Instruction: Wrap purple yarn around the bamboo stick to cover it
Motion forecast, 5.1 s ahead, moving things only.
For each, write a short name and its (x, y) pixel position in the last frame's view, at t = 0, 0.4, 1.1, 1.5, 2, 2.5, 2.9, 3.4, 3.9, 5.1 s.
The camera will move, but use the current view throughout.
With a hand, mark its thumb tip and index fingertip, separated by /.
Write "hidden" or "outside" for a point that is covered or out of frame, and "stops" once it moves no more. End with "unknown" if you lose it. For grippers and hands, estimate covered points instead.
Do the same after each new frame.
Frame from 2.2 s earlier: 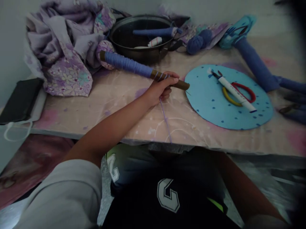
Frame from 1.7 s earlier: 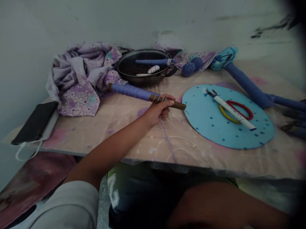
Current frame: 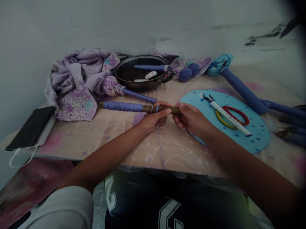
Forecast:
bamboo stick wrapped in purple yarn: (141, 108) (140, 109) (147, 98) (145, 100) (148, 100) (148, 100) (149, 100) (149, 100) (148, 102) (146, 103)
left hand: (171, 110)/(169, 107) (172, 112)/(171, 106) (171, 108)/(166, 109) (171, 106)/(163, 108) (161, 104)/(153, 108) (159, 99)/(151, 106) (163, 99)/(163, 104) (160, 97)/(159, 103) (163, 101)/(157, 106) (165, 103)/(161, 102)
right hand: (178, 103)/(175, 109) (177, 102)/(174, 109) (172, 105)/(173, 114) (172, 110)/(173, 115) (176, 109)/(179, 114) (177, 107)/(180, 112) (173, 110)/(178, 108) (176, 107)/(181, 106) (176, 109)/(182, 106) (178, 110)/(182, 107)

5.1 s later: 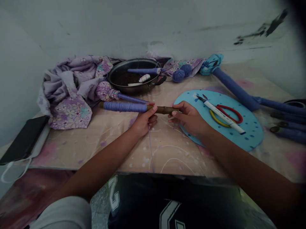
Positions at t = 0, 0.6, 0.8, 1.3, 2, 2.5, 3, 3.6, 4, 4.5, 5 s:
bamboo stick wrapped in purple yarn: (140, 108) (139, 110) (141, 110) (141, 111) (140, 110) (138, 113) (139, 111) (140, 114) (141, 115) (144, 104) (144, 105)
left hand: (158, 106)/(154, 106) (159, 109)/(155, 108) (159, 110)/(155, 108) (161, 111)/(158, 108) (160, 111)/(156, 107) (163, 114)/(158, 108) (163, 114)/(159, 109) (165, 116)/(161, 108) (168, 120)/(163, 111) (167, 116)/(162, 117) (168, 114)/(165, 117)
right hand: (172, 113)/(176, 109) (171, 112)/(175, 110) (175, 105)/(172, 111) (175, 105)/(174, 111) (172, 112)/(173, 111) (172, 112)/(171, 108) (171, 111)/(171, 114) (172, 114)/(175, 110) (172, 114)/(177, 110) (172, 110)/(173, 109) (174, 107)/(172, 113)

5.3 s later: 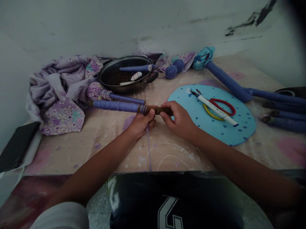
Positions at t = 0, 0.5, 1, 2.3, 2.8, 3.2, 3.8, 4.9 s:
bamboo stick wrapped in purple yarn: (133, 107) (137, 107) (134, 108) (128, 112) (131, 109) (131, 107) (132, 108) (130, 112)
left hand: (156, 109)/(157, 109) (158, 113)/(160, 108) (154, 110)/(152, 110) (157, 113)/(152, 109) (152, 110)/(146, 107) (149, 109)/(143, 107) (152, 107)/(146, 105) (155, 111)/(150, 108)
right hand: (161, 114)/(162, 108) (165, 108)/(164, 107) (164, 108)/(163, 111) (160, 114)/(158, 111) (163, 113)/(162, 110) (166, 111)/(165, 110) (166, 109)/(166, 108) (167, 103)/(166, 111)

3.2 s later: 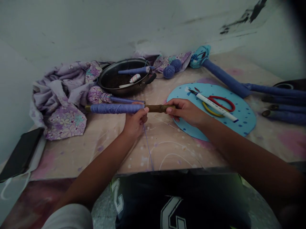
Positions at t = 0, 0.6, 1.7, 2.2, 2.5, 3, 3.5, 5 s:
bamboo stick wrapped in purple yarn: (131, 109) (133, 109) (130, 113) (131, 113) (134, 114) (130, 115) (132, 117) (131, 119)
left hand: (149, 110)/(143, 107) (152, 108)/(146, 106) (155, 111)/(150, 109) (155, 110)/(151, 108) (157, 113)/(151, 108) (156, 114)/(154, 110) (157, 115)/(154, 108) (159, 119)/(159, 108)
right hand: (165, 110)/(165, 110) (166, 109)/(166, 108) (166, 103)/(166, 111) (165, 106)/(166, 109) (169, 103)/(167, 105) (167, 103)/(163, 109) (166, 105)/(164, 109) (164, 112)/(166, 109)

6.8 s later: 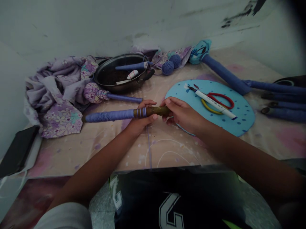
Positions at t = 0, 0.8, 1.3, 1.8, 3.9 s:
bamboo stick wrapped in purple yarn: (129, 114) (128, 112) (128, 114) (127, 114) (128, 124)
right hand: (164, 102)/(162, 107) (160, 107)/(161, 111) (161, 105)/(161, 112) (163, 101)/(160, 108) (162, 109)/(163, 105)

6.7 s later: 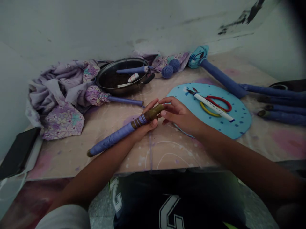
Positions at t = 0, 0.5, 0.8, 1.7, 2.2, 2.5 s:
bamboo stick wrapped in purple yarn: (129, 128) (131, 114) (131, 107) (137, 109) (135, 113) (135, 114)
left hand: (157, 121)/(158, 101) (161, 116)/(164, 106) (161, 115)/(165, 114) (160, 115)/(164, 120) (161, 115)/(165, 122) (159, 112)/(163, 119)
right hand: (161, 111)/(161, 107) (154, 99)/(152, 94) (147, 107)/(150, 110) (158, 106)/(157, 99) (156, 108)/(156, 106) (157, 106)/(157, 101)

